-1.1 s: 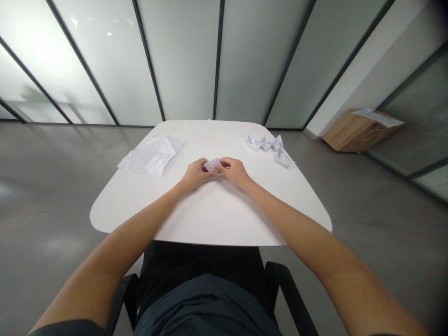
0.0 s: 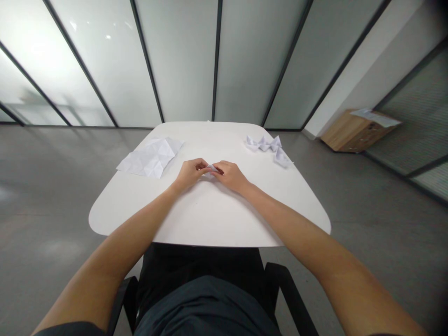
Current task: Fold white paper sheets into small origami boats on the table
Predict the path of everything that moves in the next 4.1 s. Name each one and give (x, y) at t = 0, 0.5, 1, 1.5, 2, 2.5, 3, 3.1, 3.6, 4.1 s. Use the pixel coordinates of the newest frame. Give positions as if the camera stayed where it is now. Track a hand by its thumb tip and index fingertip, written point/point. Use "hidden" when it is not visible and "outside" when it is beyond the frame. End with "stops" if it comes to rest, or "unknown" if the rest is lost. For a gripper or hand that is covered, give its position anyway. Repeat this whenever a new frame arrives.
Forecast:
left hand: (211, 168)/(208, 170) (212, 167)/(211, 167) (210, 165)/(209, 166) (202, 159)/(201, 160) (197, 159)/(197, 160) (202, 168)/(210, 165) (207, 176)/(208, 171) (206, 176)/(206, 173) (206, 175)/(203, 175) (204, 175)/(203, 176)
right hand: (210, 172)/(210, 172) (213, 168)/(209, 166) (214, 166)/(211, 166) (218, 164)/(218, 163) (219, 164)/(221, 165) (215, 171)/(214, 171) (215, 171)/(214, 171) (215, 171)/(214, 171) (214, 174)/(209, 170) (214, 175)/(210, 174)

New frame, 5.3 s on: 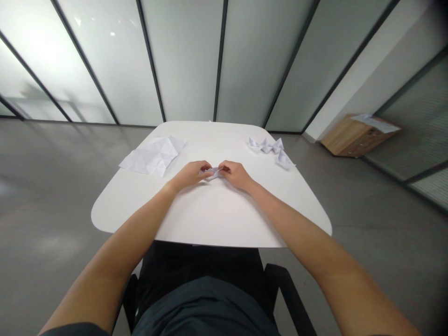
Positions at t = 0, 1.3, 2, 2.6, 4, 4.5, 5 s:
small white origami boat: (214, 173) (214, 170) (212, 172) (211, 172) (273, 159) stops
left hand: (212, 174)/(210, 171) (211, 171)/(208, 167) (208, 176)/(208, 170) (198, 170)/(198, 170) (200, 171)/(202, 170) (197, 169)/(199, 167) (170, 161)/(166, 157)
right hand: (220, 172)/(218, 171) (217, 171)/(221, 168) (217, 175)/(217, 175) (223, 175)/(220, 174) (278, 167)/(279, 165) (233, 171)/(231, 161) (228, 175)/(228, 165)

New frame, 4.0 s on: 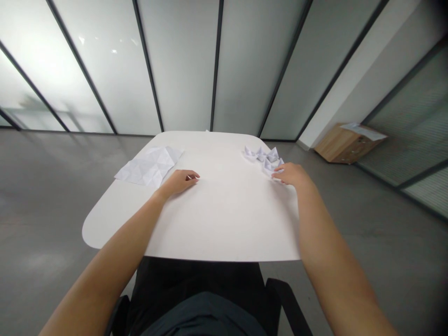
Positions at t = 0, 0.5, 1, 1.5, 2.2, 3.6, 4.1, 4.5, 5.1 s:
creased white paper sheet: (149, 166) (149, 166) (151, 165) (181, 171) (200, 179) (209, 181) stops
left hand: (197, 180)/(199, 179) (194, 178)/(195, 177) (167, 171)/(162, 167) (195, 181)/(194, 176) (187, 172)/(181, 162) (187, 177)/(187, 166) (189, 177)/(184, 162) (191, 178)/(184, 161) (188, 180)/(188, 177)
right hand: (274, 176)/(275, 173) (230, 180)/(227, 170) (225, 184)/(225, 174) (224, 182)/(224, 173) (218, 183)/(218, 174) (229, 179)/(230, 165) (232, 179)/(232, 162) (234, 178)/(232, 163) (232, 179)/(231, 178)

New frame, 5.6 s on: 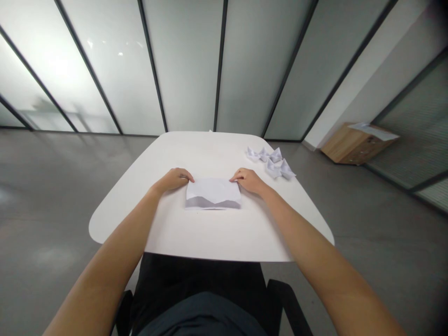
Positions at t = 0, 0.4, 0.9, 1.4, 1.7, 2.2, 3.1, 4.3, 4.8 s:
creased white paper sheet: (214, 192) (213, 192) (213, 187) (215, 186) (216, 186) (210, 186) (208, 184) (209, 189) (209, 189)
left hand: (186, 181)/(193, 182) (188, 178)/(191, 181) (203, 183)/(206, 183) (211, 189)/(208, 181) (213, 194)/(208, 181) (213, 191)/(209, 174) (195, 180)/(191, 156) (194, 185)/(207, 181) (198, 187)/(208, 181)
right hand: (240, 180)/(230, 181) (230, 183)/(229, 181) (226, 180)/(224, 178) (221, 189)/(224, 177) (221, 196)/(224, 174) (215, 191)/(209, 181) (215, 191)/(210, 181) (212, 191)/(211, 182) (214, 187)/(212, 178)

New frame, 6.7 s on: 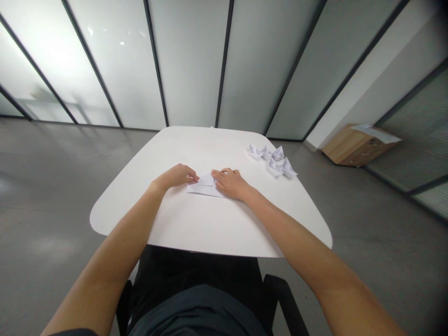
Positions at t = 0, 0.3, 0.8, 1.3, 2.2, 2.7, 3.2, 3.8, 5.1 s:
creased white paper sheet: (209, 185) (210, 185) (210, 185) (209, 185) (217, 183) (218, 183) (218, 183) (218, 183) (214, 183)
left hand: (195, 181)/(197, 183) (206, 180)/(207, 177) (204, 182)/(207, 178) (194, 181)/(195, 183) (207, 180)/(212, 175) (206, 180)/(212, 175) (206, 179)/(214, 173) (206, 179)/(213, 173) (205, 177)/(213, 167)
right hand: (217, 182)/(210, 175) (216, 182)/(210, 175) (216, 182)/(211, 173) (216, 183)/(211, 174) (230, 175)/(232, 172) (229, 175)/(234, 160) (225, 179)/(231, 159) (233, 185)/(231, 163) (227, 181)/(215, 177)

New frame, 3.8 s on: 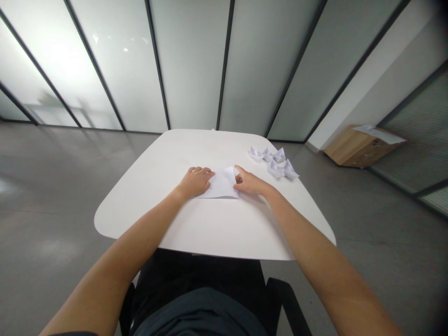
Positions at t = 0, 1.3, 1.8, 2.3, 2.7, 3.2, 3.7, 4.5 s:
left hand: (208, 181)/(215, 175) (207, 180)/(215, 170) (211, 179)/(215, 175) (214, 184)/(215, 175) (214, 185)/(214, 175) (214, 185)/(214, 175) (214, 185)/(212, 179) (204, 191)/(208, 189)
right hand: (235, 187)/(233, 165) (228, 183)/(216, 180) (222, 186)/(216, 180) (224, 185)/(215, 170) (235, 183)/(223, 182) (243, 188)/(233, 190) (221, 196)/(219, 189) (225, 188)/(220, 190)

